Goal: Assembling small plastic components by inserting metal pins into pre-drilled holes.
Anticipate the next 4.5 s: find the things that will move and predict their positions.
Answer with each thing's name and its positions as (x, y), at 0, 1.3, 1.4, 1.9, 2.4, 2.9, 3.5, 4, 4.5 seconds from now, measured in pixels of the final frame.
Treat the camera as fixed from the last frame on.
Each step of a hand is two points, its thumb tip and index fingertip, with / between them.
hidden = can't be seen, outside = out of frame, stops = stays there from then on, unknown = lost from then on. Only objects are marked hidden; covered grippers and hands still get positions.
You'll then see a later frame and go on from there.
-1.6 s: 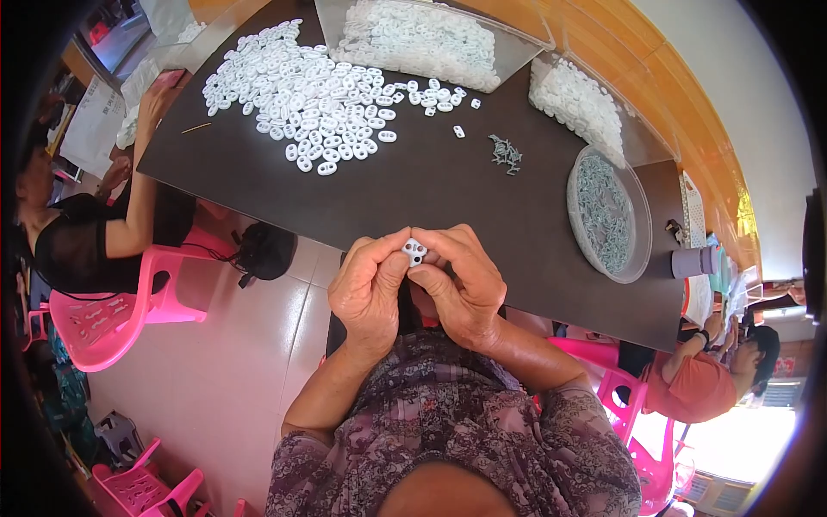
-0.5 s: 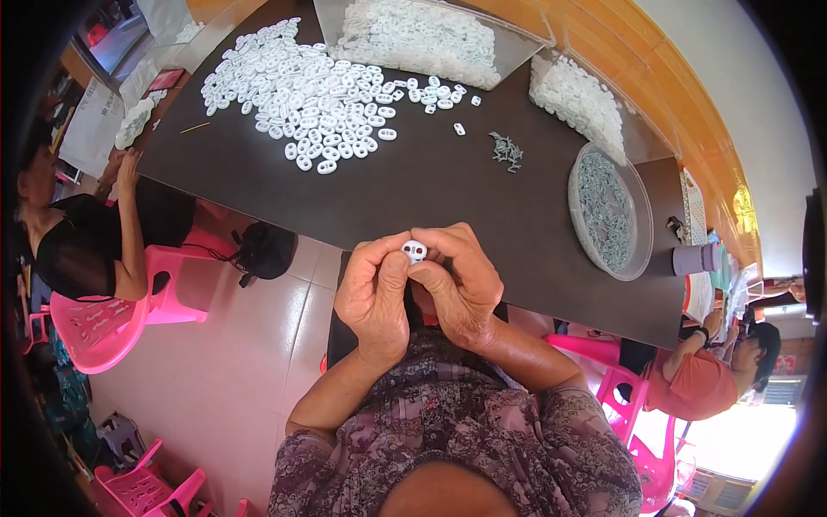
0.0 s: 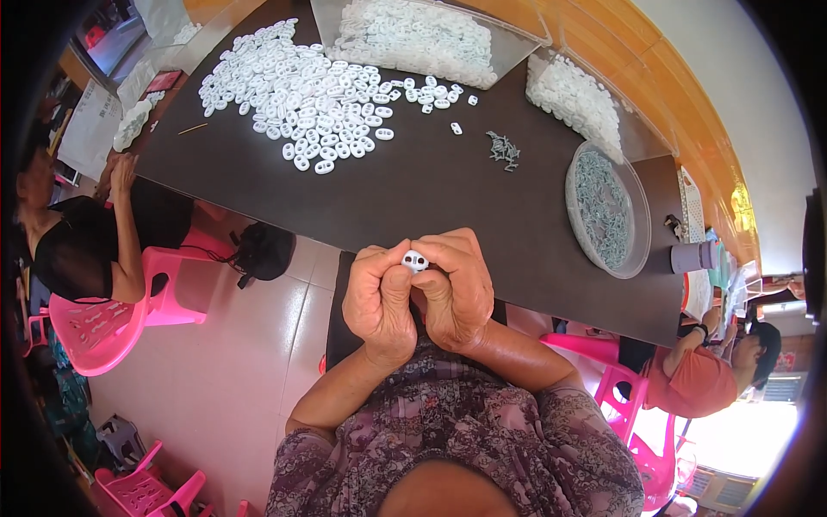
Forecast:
white oval plastic assembly: (415, 261) (420, 284) (420, 284) hidden hidden hidden hidden hidden hidden
small white plastic insert: (456, 128) (456, 128) (456, 128) (456, 128) hidden hidden (438, 193) (436, 218) (419, 230)
small grey metal pin: hidden hidden hidden hidden hidden hidden hidden (447, 215) (432, 231)
left hand: (402, 268)/(404, 250) (412, 289)/(408, 269) (412, 288)/(410, 268) (421, 178)/(425, 164) (454, 127)/(447, 121) (446, 151)/(442, 154) (440, 193)/(441, 188) (431, 214)/(432, 204) (423, 232)/(425, 220)
right hand: (410, 271)/(420, 246) (414, 290)/(425, 265) (415, 289)/(425, 266) (623, 95)/(625, 85) (619, 67)/(619, 66) (520, 173)/(522, 166) (509, 178)/(513, 178) (461, 219)/(459, 211) (443, 234)/(441, 220)

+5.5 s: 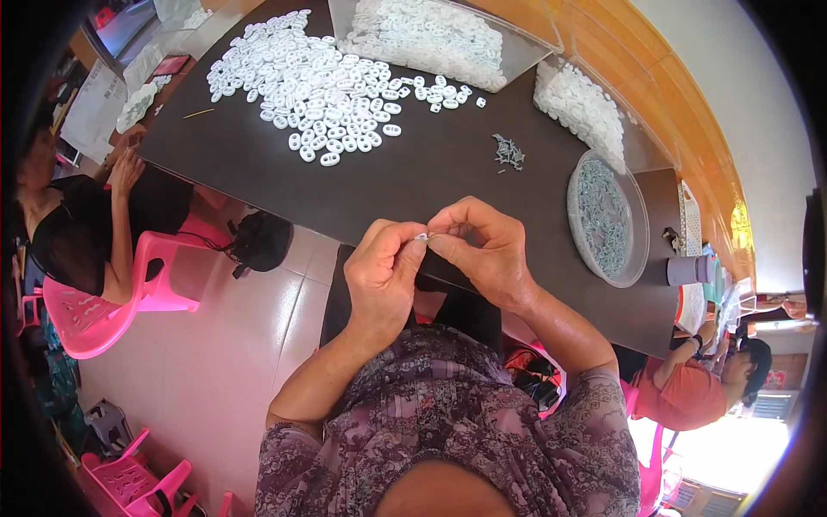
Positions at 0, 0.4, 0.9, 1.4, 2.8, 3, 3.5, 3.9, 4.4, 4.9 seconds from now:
small white plastic insert: (421, 238) (415, 227) (415, 211) (417, 202) (413, 207) (413, 212) (423, 224) (418, 233) stops
small grey metal pin: (428, 235) (423, 227) (421, 212) (426, 202) (421, 206) (421, 210) (430, 221) (426, 228) stops
white oval plastic shell: hidden hidden hidden (453, 105) (430, 204) (431, 208) (441, 217) (440, 220) (433, 219) (425, 221)
left hand: (425, 241)/(423, 233) (418, 231)/(419, 222) (418, 215)/(419, 203) (418, 210)/(418, 197) (411, 208)/(416, 199) (409, 212)/(414, 203) (417, 221)/(421, 211) (415, 233)/(416, 220) stops
right hand: (436, 241)/(435, 229) (431, 230)/(431, 219) (434, 212)/(433, 206) (460, 111)/(458, 103) (436, 210)/(434, 199) (432, 215)/(429, 205) (444, 221)/(438, 206) (446, 222)/(440, 209) (441, 215)/(433, 205) (434, 219)/(427, 211)

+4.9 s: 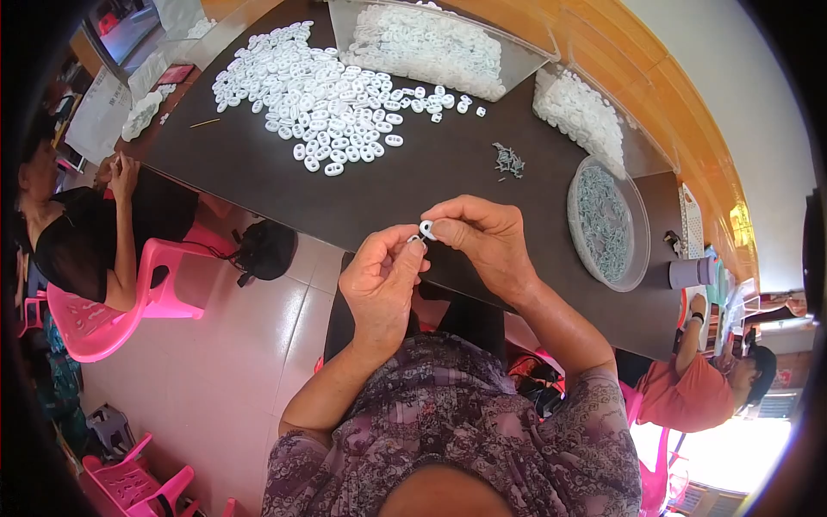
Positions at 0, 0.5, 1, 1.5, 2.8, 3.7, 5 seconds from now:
small white plastic insert: (415, 239) (413, 239) (420, 241) (424, 241) (418, 252) (414, 262) hidden
white oval plastic shell: (428, 229) (420, 232) (419, 233) (421, 235) (417, 246) (412, 258) hidden
left hand: (418, 244)/(415, 228) (416, 242)/(411, 221) (409, 234)/(410, 216) (407, 237)/(410, 218) (404, 253)/(404, 229) (398, 264)/(400, 247) (428, 131)/(429, 128)
right hand: (436, 227)/(429, 219) (433, 232)/(425, 221) (430, 249)/(423, 222) (427, 251)/(428, 219) (424, 258)/(422, 229) (413, 268)/(420, 240) (632, 86)/(635, 83)

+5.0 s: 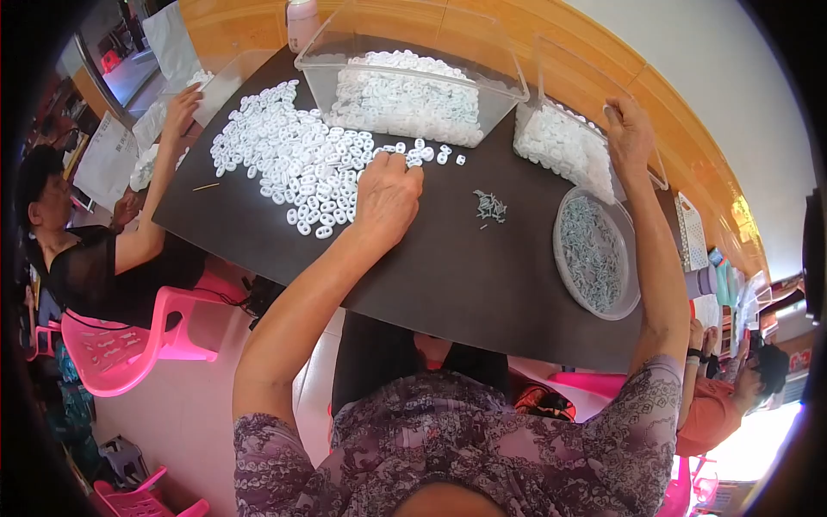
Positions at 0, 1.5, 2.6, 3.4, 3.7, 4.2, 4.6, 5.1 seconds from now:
small white plastic insert: hidden (433, 258) (423, 270) (412, 283) (413, 288) (414, 287) (408, 261) (407, 260)
small grey metal pin: hidden hidden hidden (422, 283) (421, 287) (419, 287) (415, 261) (416, 257)
left hand: (410, 186)/(410, 183) (432, 259)/(434, 253) (425, 273)/(424, 262) (414, 284)/(418, 276) (416, 291)/(418, 284) (415, 288)/(418, 280) (410, 263)/(414, 255) (407, 261)/(410, 251)
right hand: (608, 108)/(611, 104) (445, 258)/(443, 260) (488, 226)/(491, 225) (433, 284)/(432, 274) (430, 289)/(430, 279) (423, 289)/(426, 279) (422, 258)/(426, 251) (406, 163)/(407, 157)

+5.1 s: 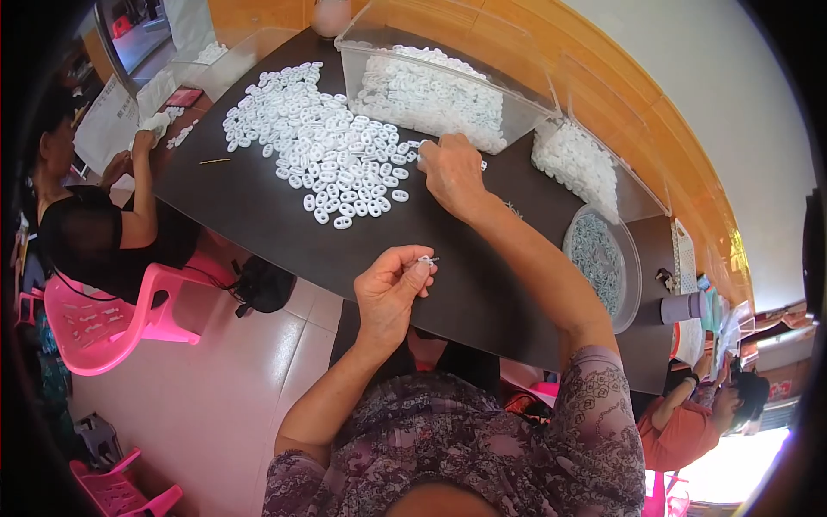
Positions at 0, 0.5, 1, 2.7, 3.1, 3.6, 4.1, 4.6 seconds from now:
small white plastic insert: (425, 261) (422, 260) (418, 267) (413, 279) (419, 278) (420, 281) (424, 289) (426, 295)
white oval plastic shell: (424, 147) (432, 203) (437, 248) (417, 272) (417, 272) (418, 276) (422, 284) (424, 287)
left hand: (426, 262)/(428, 252) (424, 263)/(426, 251) (420, 270)/(421, 252) (410, 278)/(412, 257) (408, 274)/(411, 255) (405, 277)/(411, 261) (412, 287)/(414, 268) (413, 293)/(416, 275)
right hand: (425, 162)/(427, 156) (438, 206)/(435, 194) (443, 247)/(438, 236) (428, 272)/(422, 260) (428, 283)/(420, 258) (426, 287)/(423, 265) (425, 295)/(429, 269) (423, 302)/(431, 277)

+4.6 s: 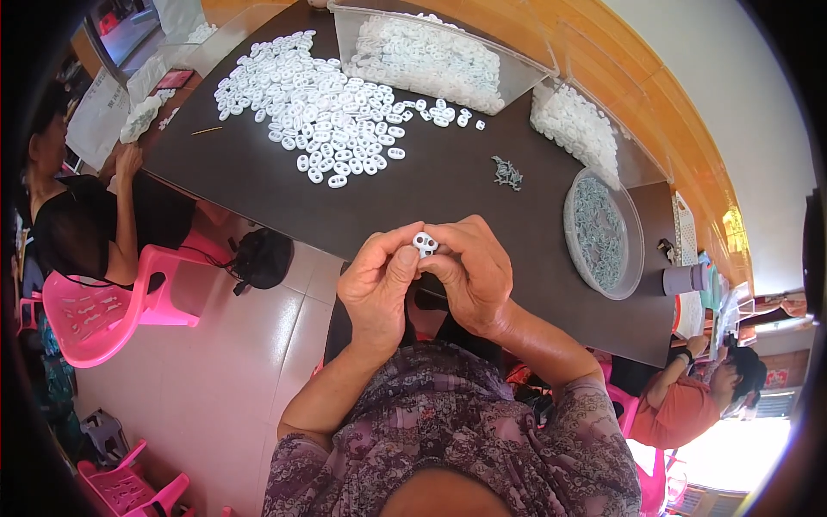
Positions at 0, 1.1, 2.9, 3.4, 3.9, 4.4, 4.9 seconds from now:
bunch of white plastic pieces: hidden hidden (428, 103) (428, 103) (428, 103) (430, 102) (418, 118)
left hand: (412, 248)/(415, 230) (410, 255)/(418, 246) unknown
right hand: (423, 258)/(431, 230) (419, 259)/(431, 243) (730, 347)/(741, 312) (733, 342)/(742, 306) (742, 310)/(745, 278) (722, 246)/(719, 216) (532, 142)/(529, 130)

